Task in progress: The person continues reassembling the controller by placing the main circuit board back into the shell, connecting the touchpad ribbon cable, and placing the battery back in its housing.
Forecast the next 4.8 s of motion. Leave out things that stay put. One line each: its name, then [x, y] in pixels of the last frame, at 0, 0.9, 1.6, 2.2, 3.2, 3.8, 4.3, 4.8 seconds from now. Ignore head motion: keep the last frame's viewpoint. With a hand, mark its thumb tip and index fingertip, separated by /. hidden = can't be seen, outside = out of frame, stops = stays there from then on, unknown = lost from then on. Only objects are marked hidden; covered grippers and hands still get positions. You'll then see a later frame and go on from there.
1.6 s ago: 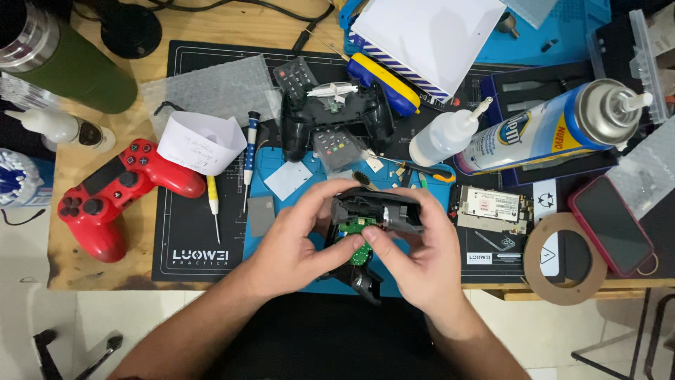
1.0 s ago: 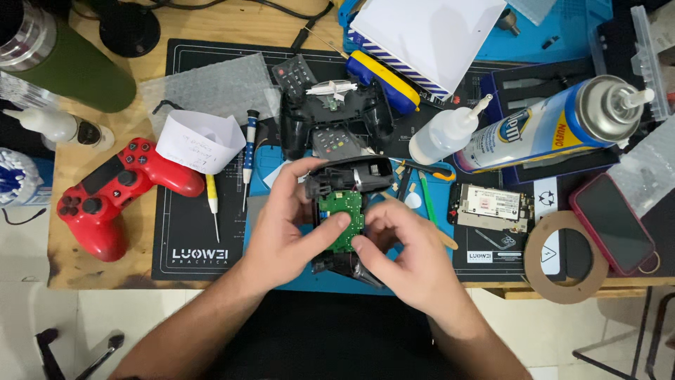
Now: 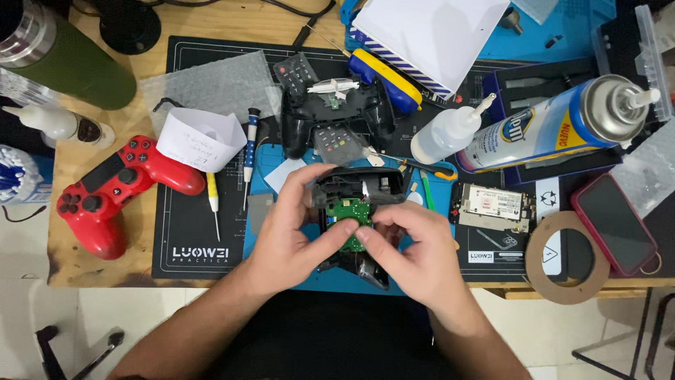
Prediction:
black controller shell with green circuit board: [350, 220] [351, 224] [359, 223] [373, 217] [354, 217] [352, 233] stops
left hand: [351, 224]/[336, 170] [350, 220]/[345, 166] [355, 228]/[354, 161] [365, 265]/[351, 188] [351, 224]/[355, 192] [355, 238]/[362, 211] stops
right hand: [361, 230]/[371, 235] [360, 233]/[373, 237] [367, 231]/[379, 204] [396, 214]/[433, 187] [381, 239]/[415, 175] [365, 220]/[367, 223] [365, 223]/[368, 226] [368, 223]/[372, 226]

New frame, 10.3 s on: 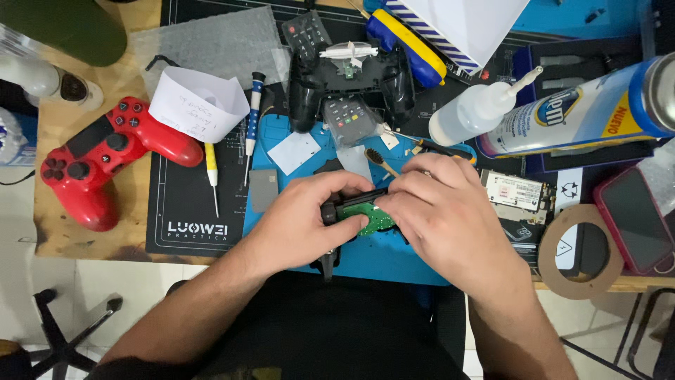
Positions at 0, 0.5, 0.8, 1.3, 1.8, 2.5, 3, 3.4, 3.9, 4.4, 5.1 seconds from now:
black controller shell with green circuit board: [361, 213] [361, 213] [365, 212] [345, 169] [274, 155] [297, 158] [323, 158] [338, 183] [344, 236] stops
black plastic battery tray: [330, 165] [330, 165] [330, 165] hidden hidden [411, 166] [364, 180] [365, 183] [352, 243] [348, 244] [351, 233]
left hand: [363, 219]/[372, 191] [363, 218]/[371, 192] [362, 217]/[372, 191] [327, 178]/[321, 129] [285, 168]/[226, 103] [306, 174]/[265, 114] [319, 177]/[308, 139] [322, 177]/[330, 146] [355, 206]/[377, 195] [354, 205]/[380, 197] [348, 196]/[374, 190]
right hand: [381, 204]/[381, 205] [382, 207]/[377, 205] [389, 218]/[397, 182] [409, 215]/[412, 208] [373, 203]/[385, 187] [404, 191]/[425, 163] [364, 201]/[383, 160] [372, 206]/[380, 162] [386, 258]/[362, 227] [379, 252]/[352, 223] [388, 237]/[378, 202]

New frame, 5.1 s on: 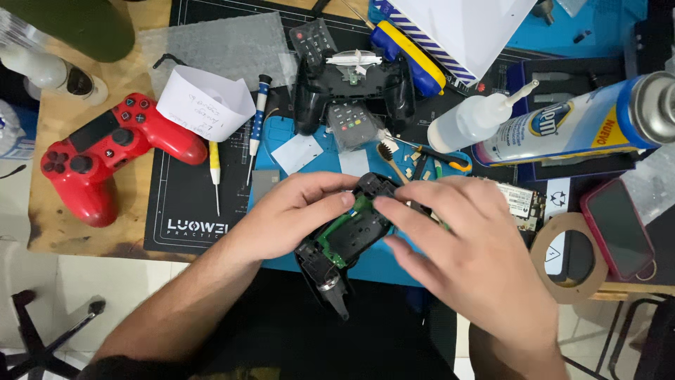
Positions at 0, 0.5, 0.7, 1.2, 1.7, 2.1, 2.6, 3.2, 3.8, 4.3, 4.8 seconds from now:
black controller shell with green circuit board: [346, 236] [345, 236] [345, 236] [354, 225] [357, 217] [346, 205] [343, 203] [342, 196] [346, 196] [347, 200] [346, 202]
black plastic battery tray: [356, 231] [355, 231] [354, 232] [356, 221] [358, 212] [347, 201] [343, 201] [344, 190] [346, 192] [347, 197] [346, 198]
orange and black screwdriver: [446, 159] [446, 159] [446, 159] [446, 159] [446, 159] [446, 159] [449, 169] [459, 171] [497, 259] [442, 251] [434, 238]
left hand: [352, 197]/[376, 192] [351, 199]/[375, 192] [352, 198]/[378, 192] [345, 191]/[370, 173] [362, 222]/[369, 177] [351, 205]/[353, 163] [345, 200]/[352, 161] [347, 194]/[354, 155] [350, 196]/[346, 156] stops
right hand: [390, 237]/[382, 202] [388, 232]/[386, 217] [385, 232]/[384, 217] [397, 218]/[431, 212] [401, 220]/[413, 218] [438, 193]/[437, 187] [446, 175]/[452, 166] [456, 176]/[459, 161] [435, 226]/[485, 243] [396, 227]/[433, 236] [391, 219]/[431, 231]

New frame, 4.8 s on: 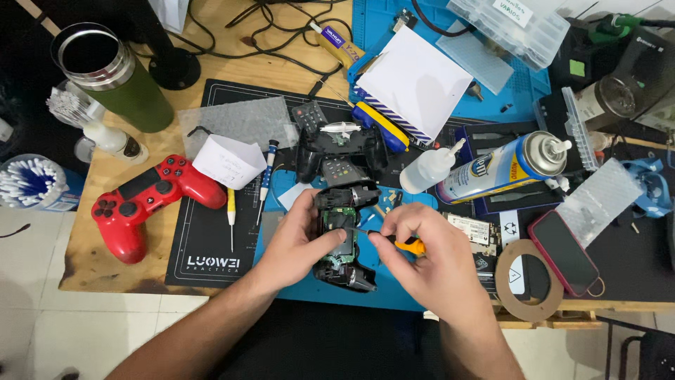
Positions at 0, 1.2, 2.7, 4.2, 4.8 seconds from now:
orange and black screwdriver: [406, 243] [360, 222] [363, 221] [369, 233] [377, 234]
right hand: [376, 240]/[406, 245] [364, 239]/[360, 224] [362, 229]/[370, 220] [367, 242]/[366, 230] [371, 240]/[375, 239]

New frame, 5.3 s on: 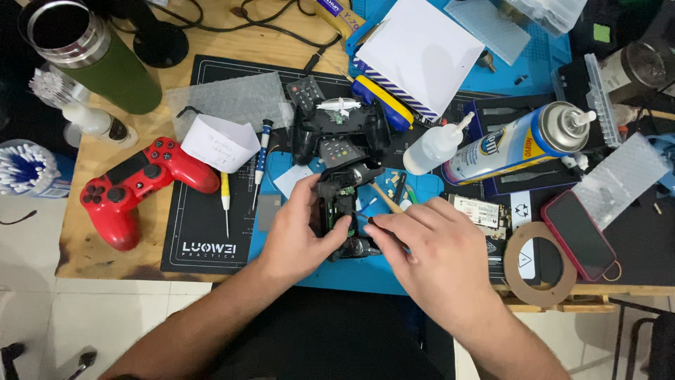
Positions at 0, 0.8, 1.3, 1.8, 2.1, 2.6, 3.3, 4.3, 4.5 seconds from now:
black controller shell with green circuit board: [340, 209] [337, 198] [339, 201] [335, 198] [335, 196] [337, 195] [336, 196] [332, 194] [329, 197]
black plastic battery tray: [340, 208] [336, 206] [337, 208] [335, 205] [334, 201] [336, 198] [336, 200] [331, 196] [327, 196]
orange and black screwdriver: [376, 223] [377, 227] [378, 232] [369, 226] [363, 216] [365, 216] [393, 238] [372, 222] [404, 225]
left hand: [347, 221]/[324, 177] [342, 217]/[317, 178] [345, 218]/[327, 179] [341, 216]/[312, 173] [340, 211]/[315, 162] [341, 209]/[317, 159] [339, 206]/[314, 152] [337, 208]/[313, 158] [331, 203]/[308, 155]
right hand: [368, 226]/[379, 226] [376, 233]/[383, 227] [373, 238]/[388, 244] [370, 243]/[372, 234] [376, 235]/[367, 229] [366, 226]/[366, 219] [370, 224]/[374, 219] [353, 233]/[373, 218] [387, 229]/[401, 220]

